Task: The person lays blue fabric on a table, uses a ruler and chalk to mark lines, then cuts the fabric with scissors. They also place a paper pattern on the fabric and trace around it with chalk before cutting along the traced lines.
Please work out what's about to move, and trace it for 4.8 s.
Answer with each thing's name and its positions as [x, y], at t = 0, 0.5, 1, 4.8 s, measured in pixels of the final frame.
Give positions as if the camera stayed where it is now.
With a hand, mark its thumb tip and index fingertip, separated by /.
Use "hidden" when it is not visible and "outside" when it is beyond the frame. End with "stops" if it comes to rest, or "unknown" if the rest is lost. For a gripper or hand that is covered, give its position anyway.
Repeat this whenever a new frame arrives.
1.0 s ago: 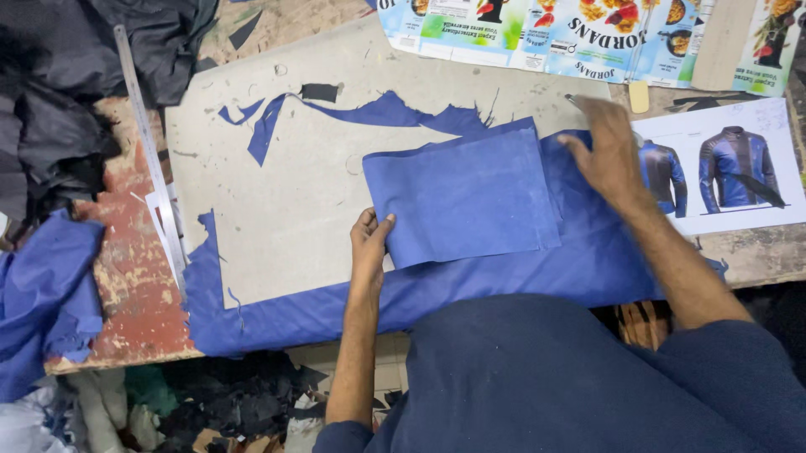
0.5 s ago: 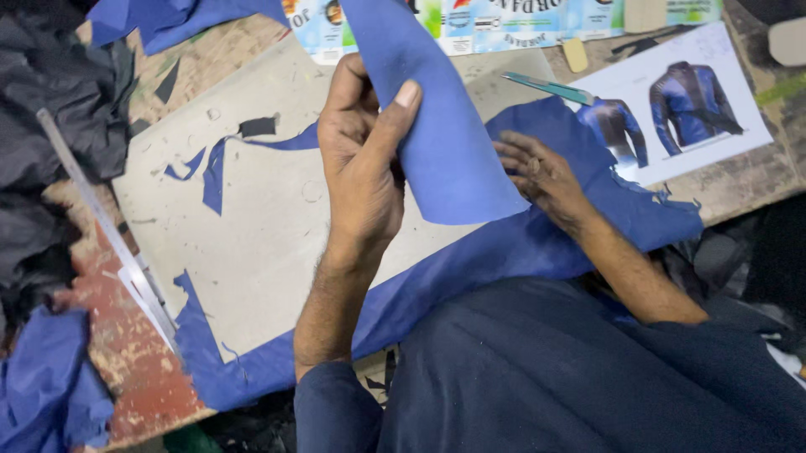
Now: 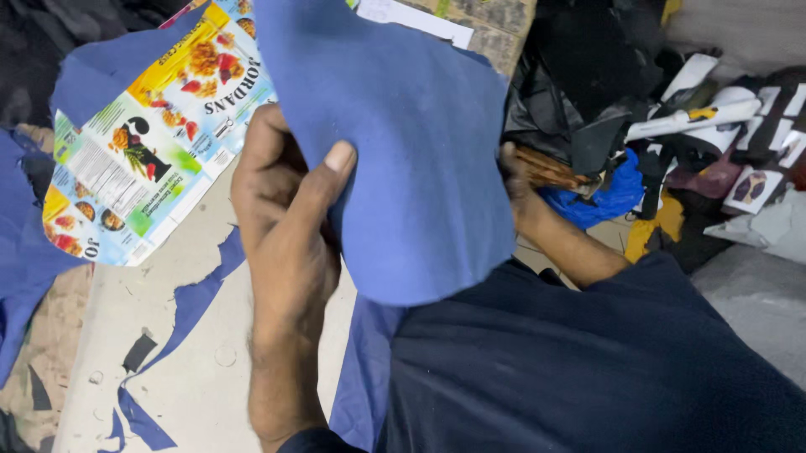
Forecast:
cut blue fabric panel: [403, 151] [570, 160] [577, 72] [577, 72]
left hand: [345, 157]/[336, 136] [528, 111]/[526, 90] [514, 164]/[511, 126] [222, 73]/[143, 19]
right hand: [509, 140]/[450, 149] [642, 199]/[647, 167] [583, 121]/[591, 104] [401, 161]/[392, 151]

